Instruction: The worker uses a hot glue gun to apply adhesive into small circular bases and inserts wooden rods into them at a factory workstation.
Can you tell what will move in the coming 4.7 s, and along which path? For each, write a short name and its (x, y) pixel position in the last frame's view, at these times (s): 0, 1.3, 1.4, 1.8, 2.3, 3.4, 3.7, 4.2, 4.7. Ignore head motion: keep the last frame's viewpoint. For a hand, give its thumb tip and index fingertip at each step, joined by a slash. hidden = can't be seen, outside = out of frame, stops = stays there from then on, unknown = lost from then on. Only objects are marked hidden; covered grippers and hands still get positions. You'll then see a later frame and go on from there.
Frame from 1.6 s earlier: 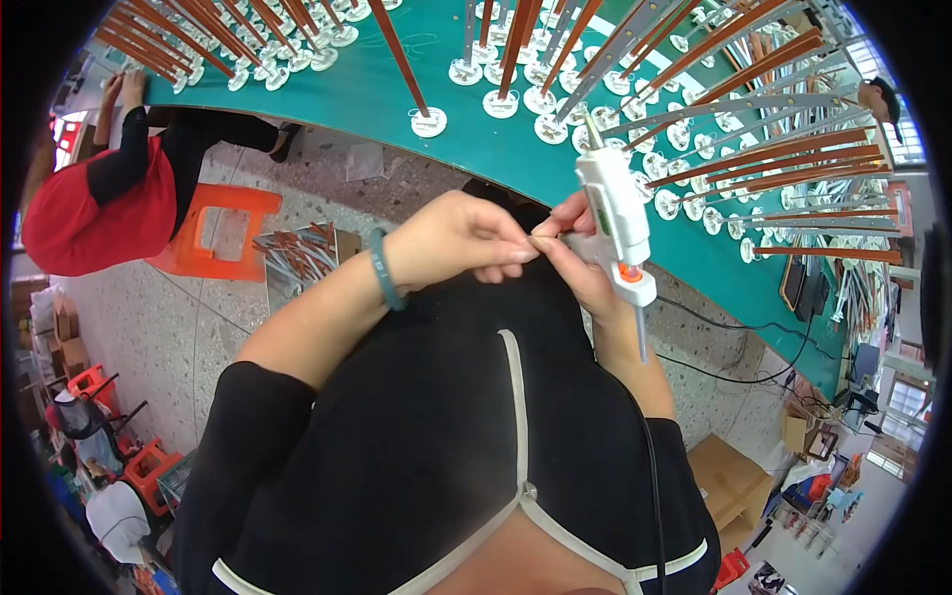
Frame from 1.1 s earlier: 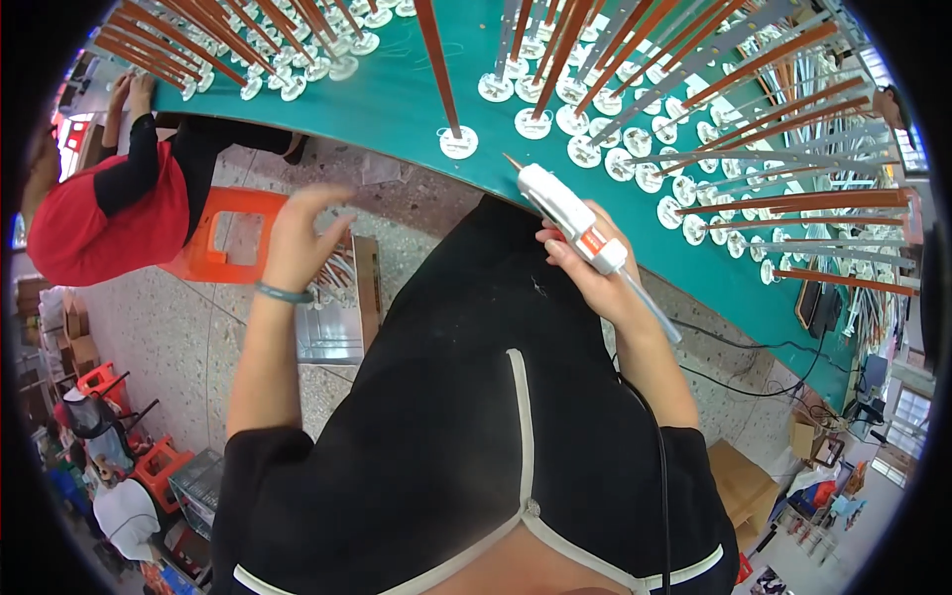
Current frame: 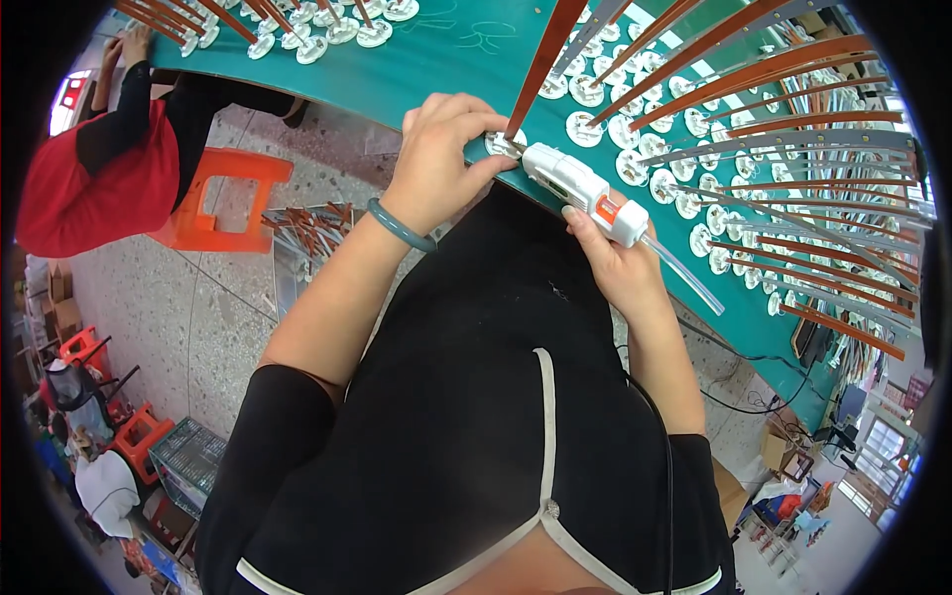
white hot glue gun: (580, 186) (576, 190) (578, 189) (577, 191) (581, 194) (654, 221) stops
brown-backed LED strip on round white base: (538, 71) (512, 71) (510, 67) (497, 64) (513, 70) (508, 1) outside outside outside
left hand: (502, 161)/(508, 130) (501, 160)/(505, 100) (500, 161)/(506, 99) (501, 160)/(506, 99) (497, 159)/(501, 98) (502, 79)/(488, 32) (511, 71)/(490, 21) (240, 18)/(239, 20) (323, 155)/(324, 132)
right hand: (566, 209)/(579, 215) (563, 210)/(580, 221) (563, 211)/(581, 220) (566, 214)/(572, 202) (562, 218)/(585, 227) (676, 251)/(619, 230) stops

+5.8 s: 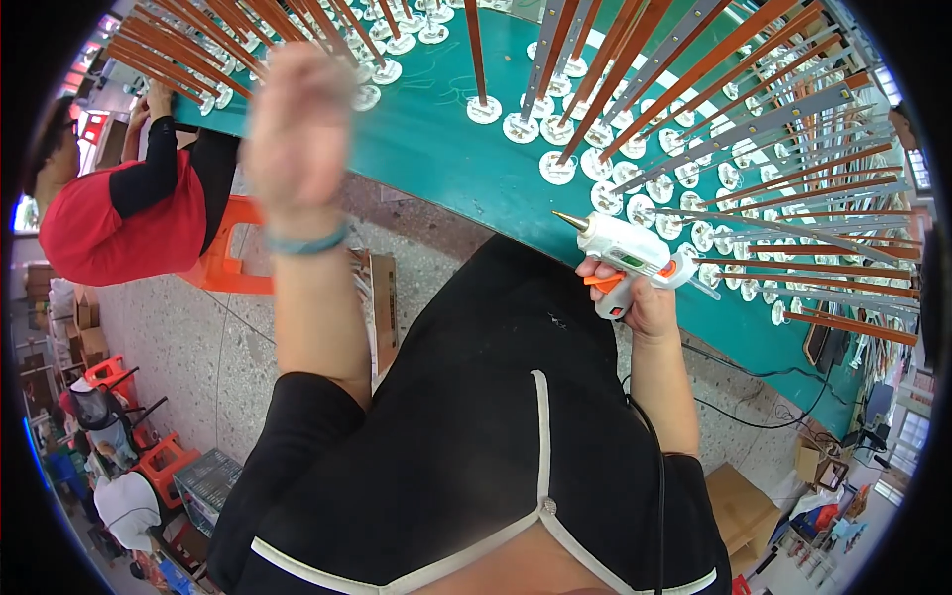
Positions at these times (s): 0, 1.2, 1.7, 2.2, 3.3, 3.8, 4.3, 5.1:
white hot glue gun: (631, 250) (605, 243) (595, 242) (614, 247) (546, 239) (548, 239) (552, 238) (554, 245)
brown-backed LED strip on round white base: hidden (403, 71) (509, 67) (363, 74) (490, 107) (490, 108) (476, 107) (337, 155)
left hand: (262, 78)/(271, 86) (450, 148)/(443, 138) (491, 174)/(488, 162) (451, 166)/(451, 155) (482, 187)/(474, 180) (483, 187)/(479, 178) (478, 189)/(480, 177) (465, 201)/(478, 192)
right hand: (644, 281)/(601, 264) (598, 281)/(582, 257) (587, 277)/(573, 258) (606, 285)/(590, 262) (532, 269)/(545, 259) (537, 265)/(542, 250) (540, 266)/(546, 259) (541, 271)/(553, 266)

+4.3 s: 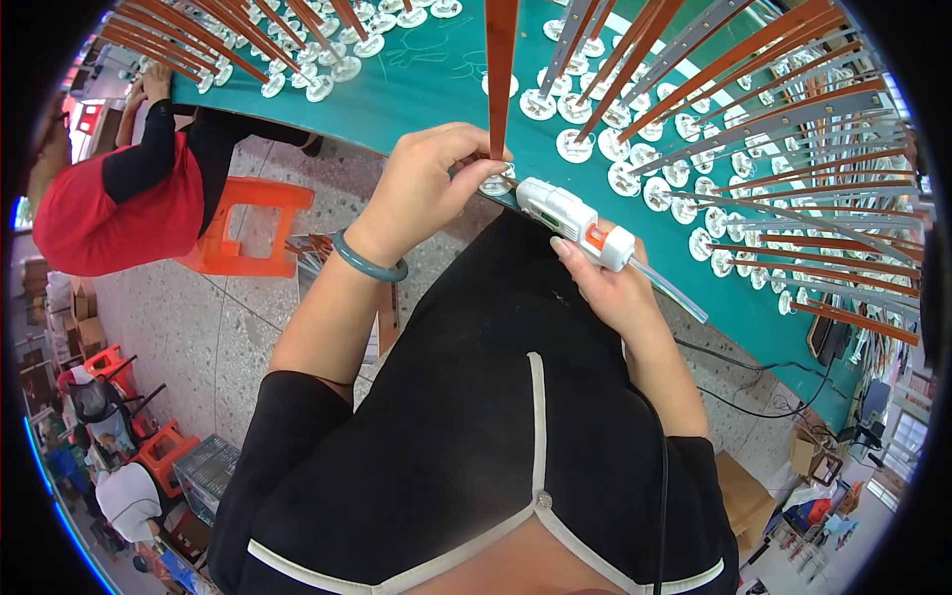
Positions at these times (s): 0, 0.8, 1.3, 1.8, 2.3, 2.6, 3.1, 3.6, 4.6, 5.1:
white hot glue gun: (570, 217) (572, 225) (569, 225) (571, 225) (572, 223) (588, 226) (614, 229) (617, 228) (618, 232) (581, 221)
brown-backed LED strip on round white base: (501, 38) (501, 38) (501, 38) (501, 38) (501, 38) (501, 38) (499, 17) outside (532, 16) (532, 16)
brown-backed LED strip on round white base: (500, 80) (359, 121) (337, 214) (334, 187) (337, 161) (347, 96) (502, 28) stops
gray-faced LED strip on round white base: hidden hidden hidden hidden hidden hidden hidden hidden (378, 4) (535, 69)
left hand: (497, 163)/(500, 152) (484, 176)/(498, 166) (478, 192)/(493, 185) (479, 185)/(497, 178) (482, 178)/(497, 172) (472, 157)/(479, 147) (496, 13)/(498, 6) (528, 27)/(529, 10) (421, 50)/(409, 58) (501, 160)/(498, 154)
right hand: (557, 245)/(563, 239) (559, 250)/(570, 246) (558, 255)/(562, 235) (557, 255)/(564, 236) (558, 252)/(565, 234) (575, 257)/(568, 241) (605, 256)/(587, 245) (607, 258)/(589, 242) (609, 261)/(589, 246) (568, 251)/(567, 233)

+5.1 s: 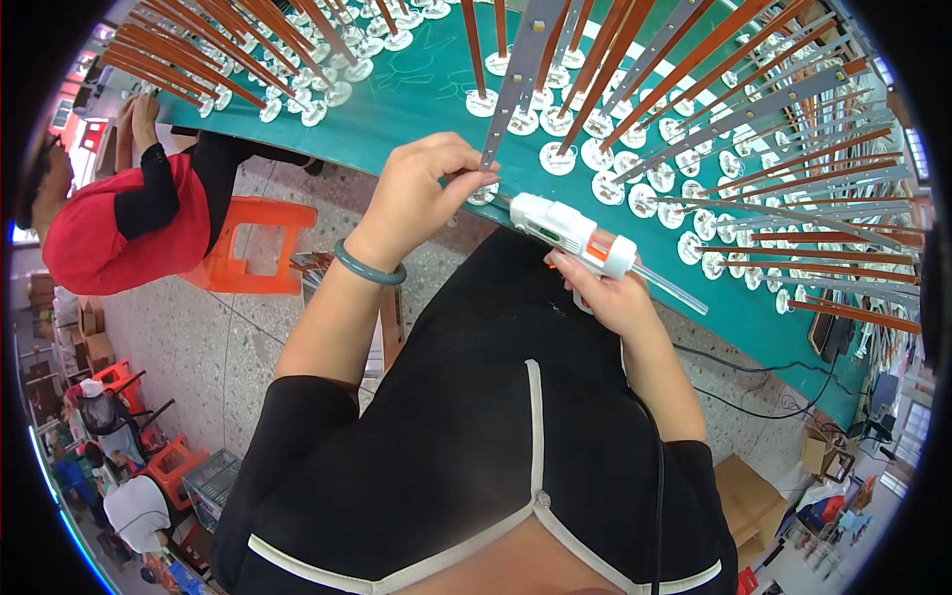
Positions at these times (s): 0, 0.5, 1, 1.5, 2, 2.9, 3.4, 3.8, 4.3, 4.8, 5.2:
white hot glue gun: (567, 232) (549, 220) (548, 219) (547, 218) (547, 220) (549, 221) (614, 225) (614, 226) (617, 226) (627, 226) (627, 227)
brown-backed LED strip on round white base: (500, 30) (500, 30) (500, 30) (500, 30) (500, 30) (500, 30) (500, 30) (500, 30) (500, 30) (500, 30) outside
gray-faced LED strip on round white base: (513, 86) (497, 90) (503, 90) (445, 85) (358, 127) (369, 89) (458, 51) (503, 57) (532, 56) (540, 24) (540, 24)
left hand: (485, 176)/(482, 171) (484, 175)/(475, 173) (486, 175)/(481, 171) (472, 176)/(479, 169) (468, 188)/(483, 184) (468, 176)/(480, 175) (479, 120)/(475, 114) (499, 132)/(501, 125) (511, 142)/(513, 129) (447, 35)/(441, 23) (521, 41)/(503, 36)
right hand: (555, 262)/(554, 244) (537, 247)/(542, 228) (536, 245)/(545, 234) (537, 246)/(546, 230) (536, 247)/(544, 230) (536, 249)/(546, 234) (611, 254)/(583, 243) (609, 256)/(587, 247) (618, 258)/(590, 247) (631, 264)/(598, 249) (629, 262)/(598, 247)

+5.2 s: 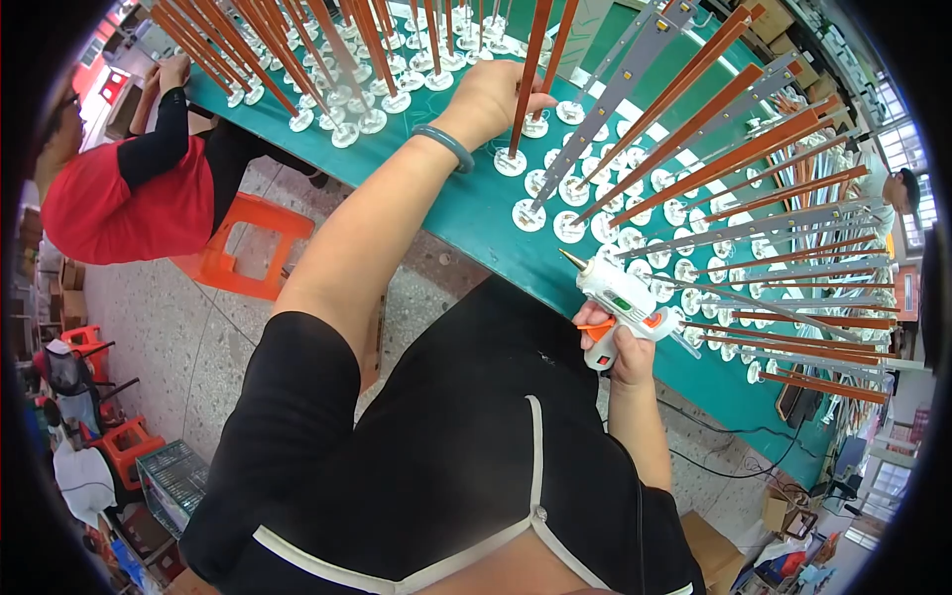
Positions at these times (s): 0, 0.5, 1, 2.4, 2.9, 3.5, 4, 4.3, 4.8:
white hot glue gun: (622, 297) (618, 300) (616, 299) (618, 360) (671, 341) (685, 342) (672, 336) (673, 339) (713, 337)
brown-backed LED strip on round white base: (556, 57) (553, 60) (536, 58) (683, 308) (720, 294) (723, 307) (706, 292) (713, 288) (750, 296)
left hand: (552, 105)/(535, 96) (531, 95)/(525, 90) (532, 105)/(522, 92) (563, 349)/(570, 339) (350, 185)/(358, 185) (399, 328)/(393, 324) (547, 350)/(554, 326) (577, 356)/(582, 347) (509, 309)/(508, 309)
right hand: (620, 329)/(593, 312) (619, 332)/(590, 316) (616, 331)/(589, 315) (581, 402)/(595, 322) (631, 373)/(630, 327) (648, 374)/(644, 320) (632, 376)/(622, 310) (632, 376)/(626, 309) (669, 362)/(676, 294)

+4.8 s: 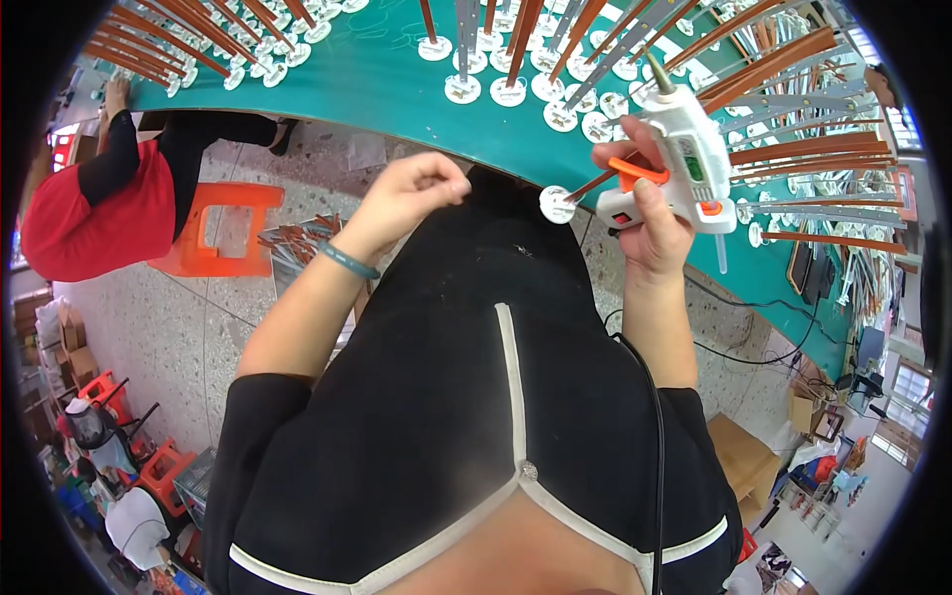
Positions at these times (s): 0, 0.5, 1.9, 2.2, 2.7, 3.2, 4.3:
white hot glue gun: (687, 156) (707, 169) (637, 187) (637, 199) (633, 196) stops
brown-backed LED strip on round white base: (714, 101) (729, 108) outside outside outside stops
left hand: (463, 186)/(463, 187) (440, 220)/(438, 219) (338, 8)/(337, 7) outside outside outside outside
right hand: (642, 188)/(633, 120) (660, 193)/(650, 130) (611, 223)/(595, 199) (607, 229)/(593, 212) (607, 229)/(586, 194) (610, 227)/(594, 206) (607, 223)/(596, 208)

